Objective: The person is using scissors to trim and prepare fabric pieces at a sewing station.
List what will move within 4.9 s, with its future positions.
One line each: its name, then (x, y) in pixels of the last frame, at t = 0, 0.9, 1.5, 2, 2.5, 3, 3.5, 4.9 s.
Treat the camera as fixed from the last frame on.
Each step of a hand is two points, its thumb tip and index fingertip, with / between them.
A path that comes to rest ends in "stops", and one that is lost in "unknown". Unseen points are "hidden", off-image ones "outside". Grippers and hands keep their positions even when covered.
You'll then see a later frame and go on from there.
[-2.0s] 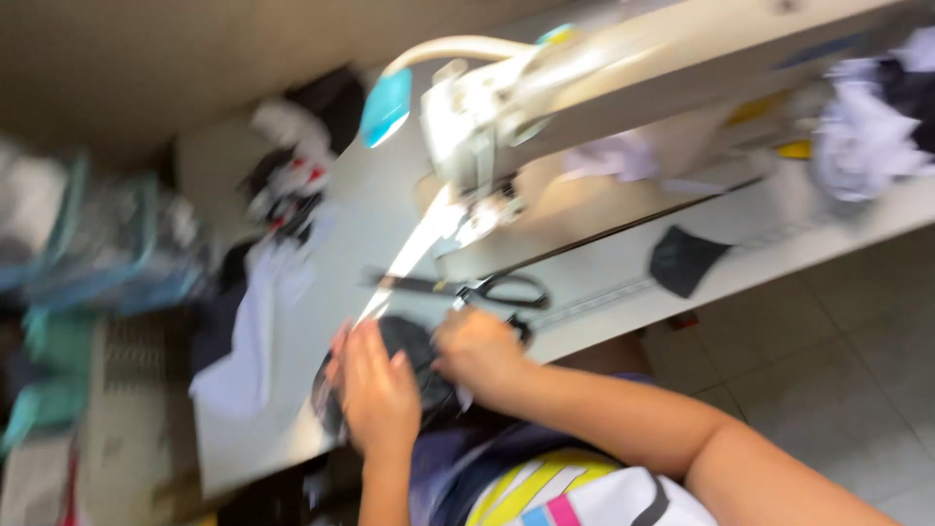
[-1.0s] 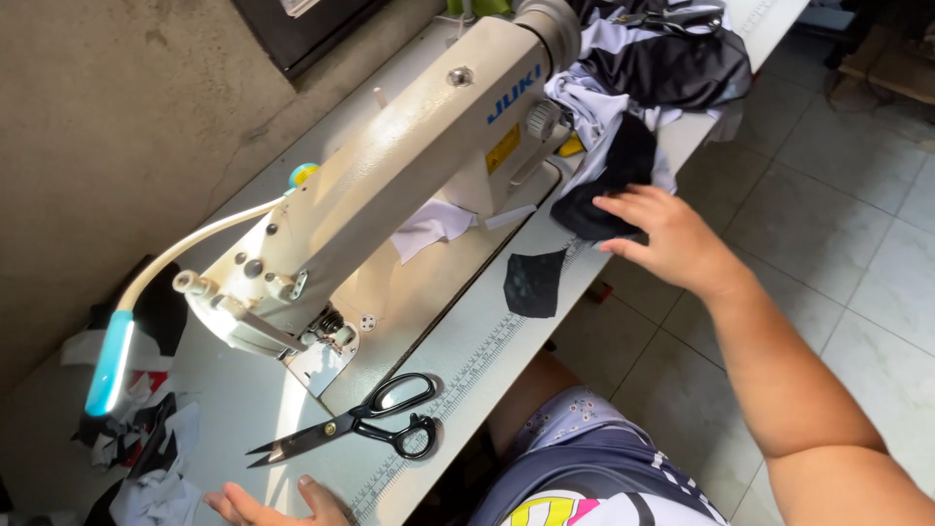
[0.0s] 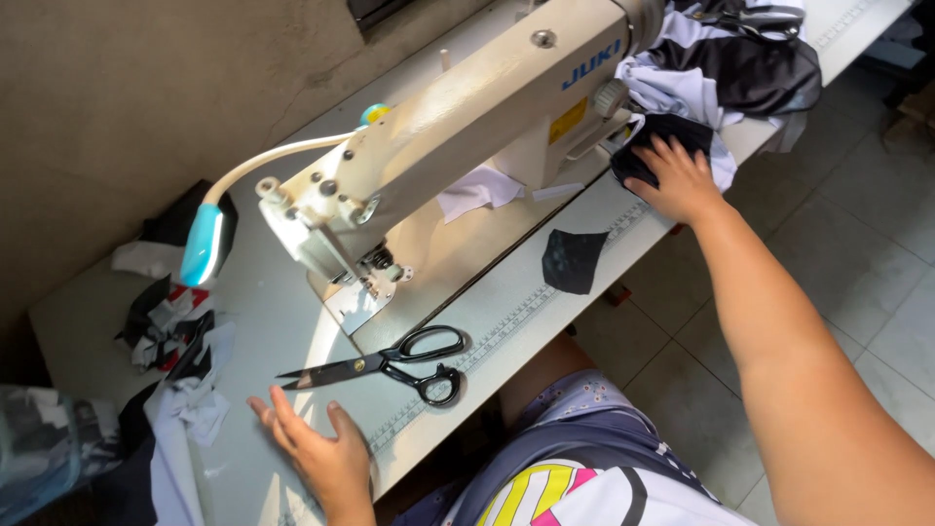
round black and white fabric pad: (666, 152) (642, 185) stops
black tailor scissors: (383, 362) (373, 375) (546, 227) (531, 231) stops
round fabric base piece: (175, 234) (175, 234) (175, 234) (175, 234) (175, 236) (241, 397) (329, 485) (354, 419)
left hand: (330, 411)/(272, 389) (310, 422)/(251, 412) (318, 413)/(264, 391) (276, 355)/(258, 326) (182, 273)/(202, 272) (181, 342)/(181, 340) (282, 482)/(274, 482) (367, 416)/(315, 387)
right hand: (628, 180)/(637, 147) (420, 410)/(388, 361) (566, 275)/(572, 230) (513, 307)/(503, 283) (490, 327)/(472, 322) (478, 344)/(457, 346) (380, 477)/(395, 453) (373, 401)/(358, 352)

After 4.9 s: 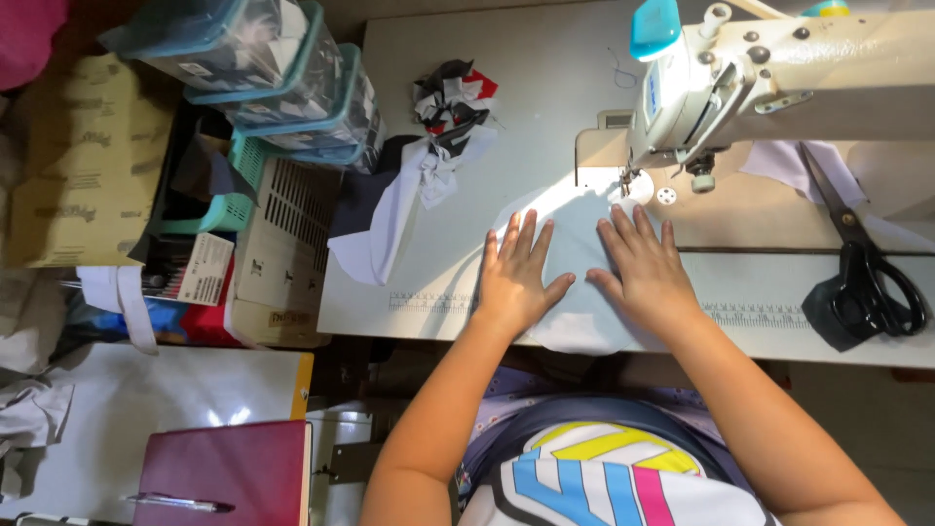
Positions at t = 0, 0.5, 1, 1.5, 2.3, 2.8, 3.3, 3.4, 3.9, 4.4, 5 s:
bunch of black and grey fabric scraps: (450, 129) (458, 107) (456, 112) (574, 228) (578, 268) (575, 265) (587, 260) stops
small white fabric scraps: hidden hidden hidden (450, 181) (450, 181) (450, 181) (450, 181) (450, 181) (450, 181) (465, 181) (573, 228)
left hand: (572, 278)/(549, 224) (490, 172)/(480, 114) (464, 122)/(458, 112) (555, 189)/(575, 188) (530, 241)/(538, 224) (545, 261)/(541, 223) (522, 155)/(527, 149) (544, 175)/(546, 161) (580, 208)/(586, 189) (487, 180)/(495, 168) (553, 225)/(574, 218)
right hand: (587, 271)/(601, 223) (599, 288)/(613, 236) (636, 273)/(642, 239) (613, 282)/(645, 212) (617, 272)/(607, 248) (616, 276)/(615, 257) (634, 265)/(628, 249) stops

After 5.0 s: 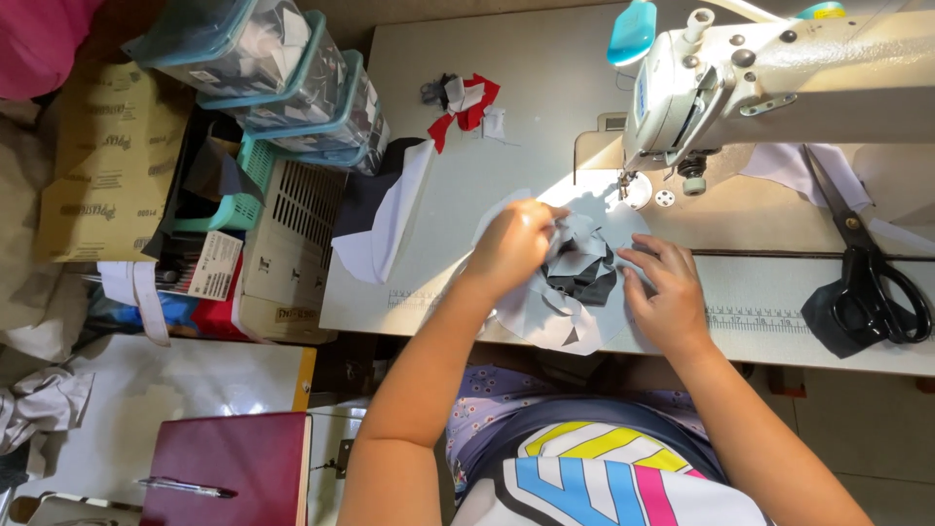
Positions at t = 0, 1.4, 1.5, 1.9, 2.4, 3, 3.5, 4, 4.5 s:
bunch of black and grey fabric scraps: (576, 267) (576, 267) (576, 267) (563, 261) (554, 259) (552, 255) (559, 250) (558, 237) (558, 237)
bunch of red and white fabric scraps: (462, 102) (520, 123) (548, 188) (558, 274) (544, 277) (544, 283) (562, 281) (557, 272) (557, 272)
left hand: (544, 228)/(564, 220) (504, 140)/(514, 115) (542, 202)/(548, 194) (547, 285)/(551, 266) (489, 285)/(500, 280) (505, 286)/(520, 285) (549, 274)/(560, 254) (543, 282)/(541, 240) (557, 295)/(541, 234)
right hand: (629, 268)/(619, 252) (622, 272)/(609, 257) (624, 270)/(612, 255) (615, 275)/(606, 264) (609, 271)/(616, 266) (589, 246)/(590, 227) (576, 247)/(578, 236) (602, 255)/(602, 239) (567, 301)/(568, 256)

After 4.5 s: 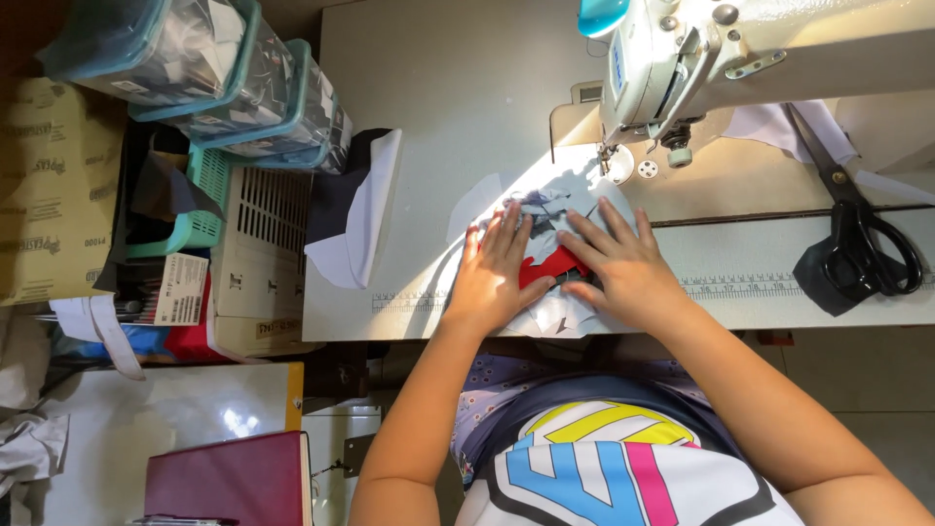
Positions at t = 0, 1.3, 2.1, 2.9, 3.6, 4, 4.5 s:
black tailor scissors: (849, 197) (849, 197) (862, 197) (819, 251) (835, 248) stops
long white fabric piece: (786, 130) (786, 130) (786, 130) (786, 130) (786, 130) (772, 136) (721, 205)
left hand: (552, 281)/(530, 219) (573, 270)/(543, 205) (735, 236)/(716, 211) (568, 227)/(569, 222) (575, 275)/(561, 220) (587, 266)/(564, 205) (675, 269)/(695, 255)
right hand: (563, 287)/(561, 239) (679, 226)/(687, 195) (832, 202)/(856, 174) (805, 260)/(781, 237) (796, 218)/(781, 204) (760, 165)/(768, 164) (744, 258)/(747, 235)

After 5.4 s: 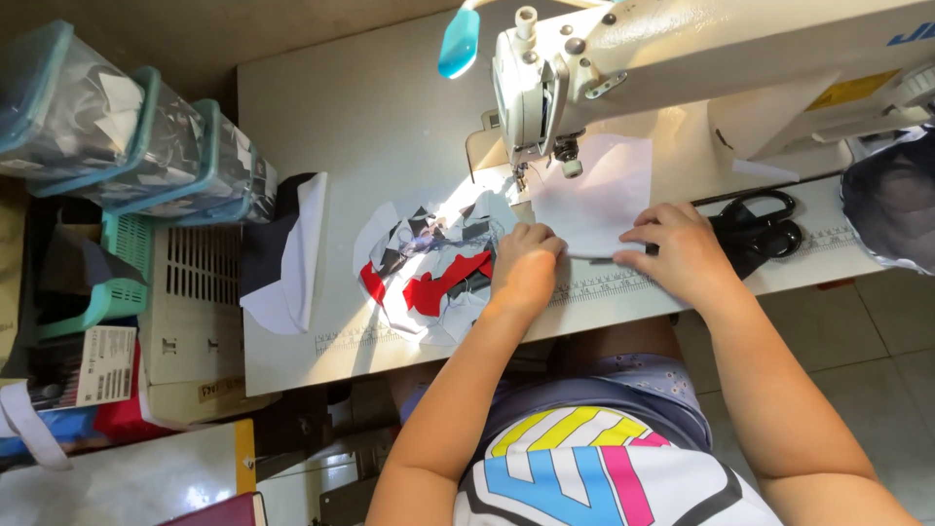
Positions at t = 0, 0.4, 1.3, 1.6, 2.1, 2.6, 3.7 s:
black tailor scissors: (716, 234) (700, 230) (710, 223) (750, 204) (885, 284) (757, 352) (781, 343)
long white fabric piece: (592, 197) (589, 200) (599, 260) (669, 211) (628, 222) (618, 216) (622, 239)
left hand: (560, 256)/(560, 252) (534, 269)/(555, 245) (594, 218)/(598, 214) (643, 214)/(699, 190) (645, 263)/(634, 252) (647, 245)/(640, 246) (543, 247)/(542, 232)
right hand: (617, 257)/(624, 242) (728, 212)/(702, 210) (764, 244)/(729, 206) (801, 223)/(768, 182) (913, 330)/(895, 288) (746, 424)/(748, 353) (795, 388)/(770, 362)

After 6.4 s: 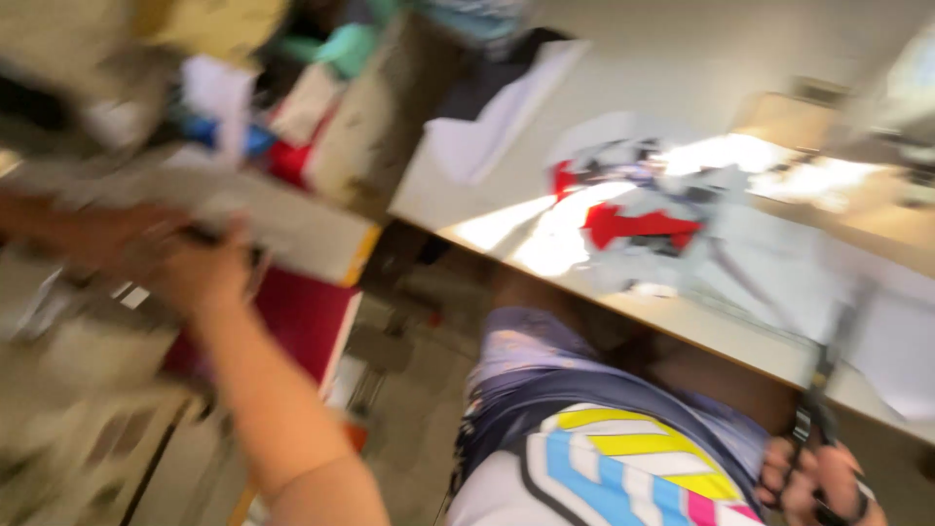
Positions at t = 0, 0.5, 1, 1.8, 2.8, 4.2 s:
black tailor scissors: (812, 402) (835, 420) (833, 412) (852, 407) (857, 397) (877, 354)
long white fabric piece: (825, 300) (825, 300) (825, 300) (825, 300) (825, 300) (843, 320)
smartphone in pink case: (216, 248) hidden hidden (789, 232) (719, 80) (719, 80)
right hand: (811, 451)/(783, 462) (845, 463)/(812, 434) (831, 446)/(822, 419) (852, 433)/(831, 414) (864, 426)/(830, 408) (886, 369)/(845, 375)

